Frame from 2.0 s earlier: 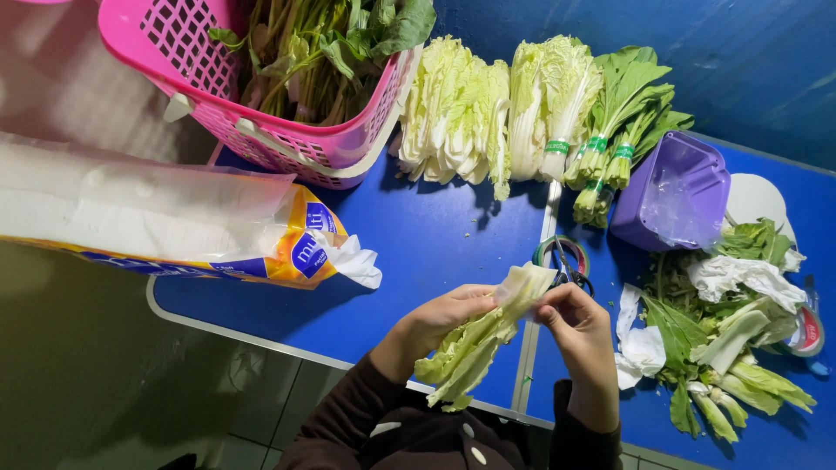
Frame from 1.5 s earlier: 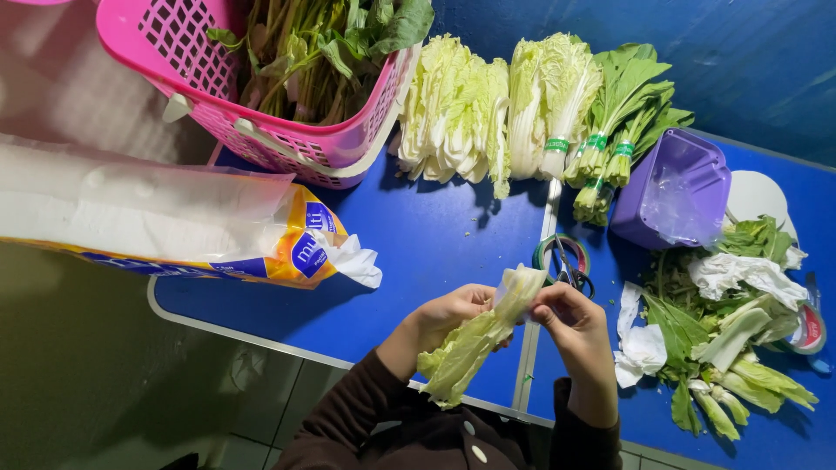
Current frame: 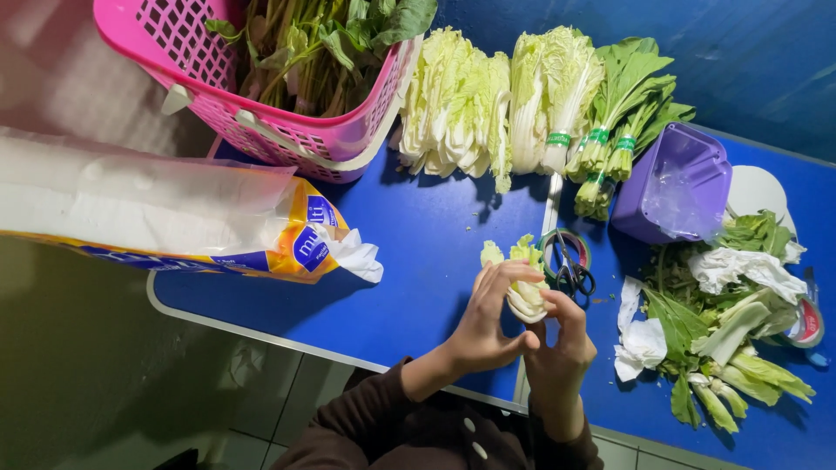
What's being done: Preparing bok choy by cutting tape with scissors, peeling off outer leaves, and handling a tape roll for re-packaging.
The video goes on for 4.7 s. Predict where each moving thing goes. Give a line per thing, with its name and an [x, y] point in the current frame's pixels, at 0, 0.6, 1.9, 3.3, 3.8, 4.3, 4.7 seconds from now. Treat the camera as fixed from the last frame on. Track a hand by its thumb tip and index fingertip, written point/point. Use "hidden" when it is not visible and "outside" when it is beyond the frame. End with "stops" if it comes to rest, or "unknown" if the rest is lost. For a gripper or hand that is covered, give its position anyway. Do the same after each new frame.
pale green cabbage leaf bunch: [521, 285] [509, 284] [485, 305] [496, 316] [498, 310] [500, 320] [498, 326]
left hand: [536, 346]/[542, 284] [520, 300]/[525, 284] [515, 267]/[511, 263] [517, 281]/[520, 270] [522, 283]/[516, 268] [519, 293]/[525, 277] [521, 295]/[532, 289]
right hand: [527, 329]/[547, 297] [513, 307]/[526, 286] [544, 303]/[568, 258] [570, 293]/[557, 279] [555, 299]/[538, 281] [543, 292]/[535, 290] [534, 293]/[531, 295]

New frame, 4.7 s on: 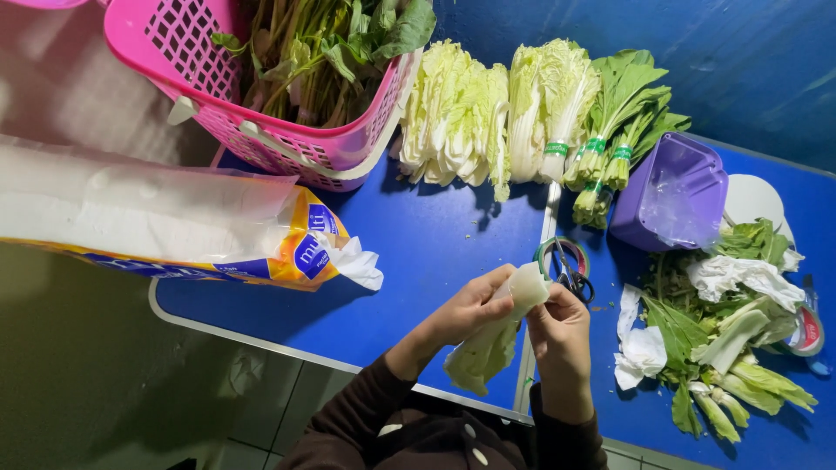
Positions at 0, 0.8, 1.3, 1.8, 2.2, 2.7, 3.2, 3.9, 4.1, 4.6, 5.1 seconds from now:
pale green cabbage leaf bunch: [495, 330] [488, 321] [512, 316] [497, 316] [492, 320] [488, 320] [482, 317] [463, 288] [461, 289] [465, 289] [454, 305]
green tape roll: [562, 261] [562, 261] [562, 261] [562, 261] [562, 261] [562, 261] [562, 261] [562, 261] [562, 261] [561, 263] [526, 303]
black-handled scissors: [572, 273] [572, 273] [572, 273] [572, 273] [572, 273] [572, 273] [572, 273] [595, 270] [611, 285] [607, 297] [607, 297]
left hand: [517, 299]/[528, 294] [510, 277]/[515, 246] [504, 261]/[498, 253] [516, 279]/[512, 257] [515, 284]/[508, 268] [513, 285]/[506, 269] [516, 293]/[516, 274] [480, 243]/[474, 235] [476, 243]/[473, 236] [487, 255]/[483, 239] [474, 274]/[486, 272]
right hand: [531, 298]/[528, 300] [516, 292]/[516, 282] [530, 280]/[529, 283] [519, 275]/[521, 275] [518, 274]/[523, 269] [518, 273]/[528, 269] [514, 285]/[527, 275] [570, 292]/[602, 269] [591, 300]/[620, 283] [542, 284]/[548, 275] [570, 311]/[551, 304]

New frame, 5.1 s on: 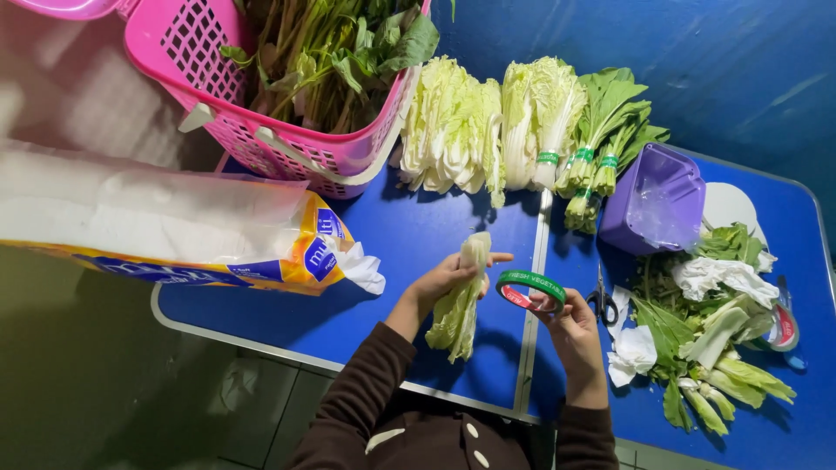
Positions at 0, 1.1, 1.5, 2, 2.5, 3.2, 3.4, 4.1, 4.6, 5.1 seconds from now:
green tape roll: [530, 291] [489, 262] [493, 240] [498, 232] [497, 238] [510, 244] [506, 240] [498, 232] [517, 253] [519, 246]
left hand: [480, 267]/[490, 267] [489, 288]/[499, 285] [491, 311]/[511, 289] [490, 304]/[508, 290] [487, 308]/[510, 285] [481, 296]/[500, 286] [483, 294]/[502, 282] [476, 268]/[488, 258] [481, 295]/[501, 282] [480, 293]/[500, 280]
right hand: [569, 303]/[550, 297] [520, 270]/[513, 259] [508, 277]/[506, 265] [505, 278]/[509, 270] [506, 279]/[510, 278] [530, 280]/[525, 266] [523, 283]/[525, 252] [486, 296]/[516, 246] [540, 273]/[534, 247] [526, 279]/[544, 242]

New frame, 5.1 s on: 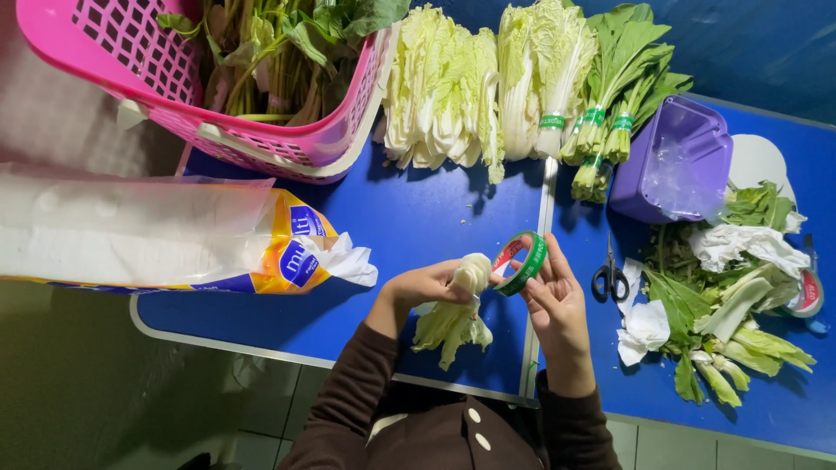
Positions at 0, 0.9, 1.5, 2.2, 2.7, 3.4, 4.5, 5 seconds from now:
green tape roll: [519, 262] [504, 268] [519, 262] [497, 257] [505, 272] stops
left hand: [477, 303]/[499, 285] [471, 289]/[491, 270] [472, 307]/[497, 290] [478, 274]/[491, 267] [482, 289]/[497, 268] [482, 297]/[500, 275] stops
right hand: [528, 282]/[549, 236] [518, 276]/[537, 240] [523, 277]/[558, 233] [494, 285]/[524, 241] [510, 281]/[517, 244] stops

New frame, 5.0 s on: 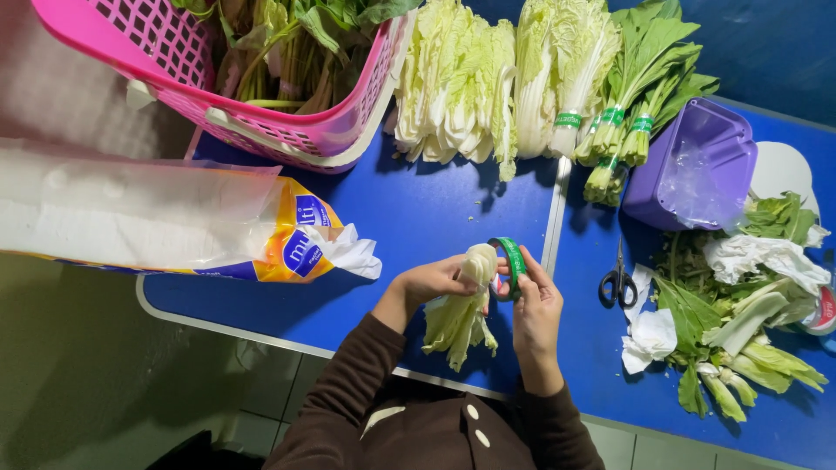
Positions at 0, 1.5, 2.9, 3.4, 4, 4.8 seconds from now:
right hand: [519, 277]/[523, 249] [514, 275]/[524, 249] [516, 280]/[519, 253] [517, 274]/[519, 255] [560, 275]/[534, 255] [530, 285]/[525, 258]

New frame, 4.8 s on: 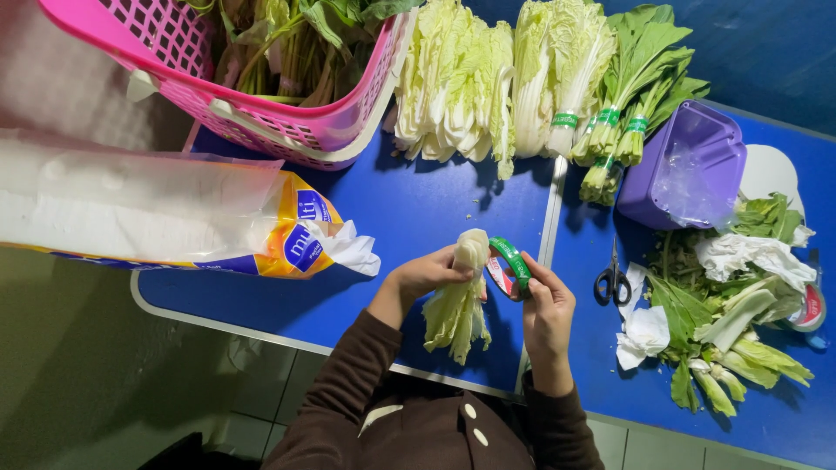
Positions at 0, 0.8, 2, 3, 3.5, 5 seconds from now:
pale green cabbage leaf bunch: [460, 298] [462, 292] [457, 301] [470, 288] [471, 288] [456, 279]
green tape roll: [508, 268] [502, 261] [519, 279] [511, 238] [511, 240] [549, 290]
left hand: [479, 282]/[495, 259] [482, 275]/[495, 254] [477, 283]/[503, 261] [490, 274]/[496, 242] [490, 274]/[497, 245] [476, 244]/[474, 230]
right hand: [529, 280]/[524, 254] [511, 282]/[514, 256] [579, 279]/[529, 262] [528, 231]/[534, 234] [533, 231]/[533, 238] [543, 264]/[537, 268]

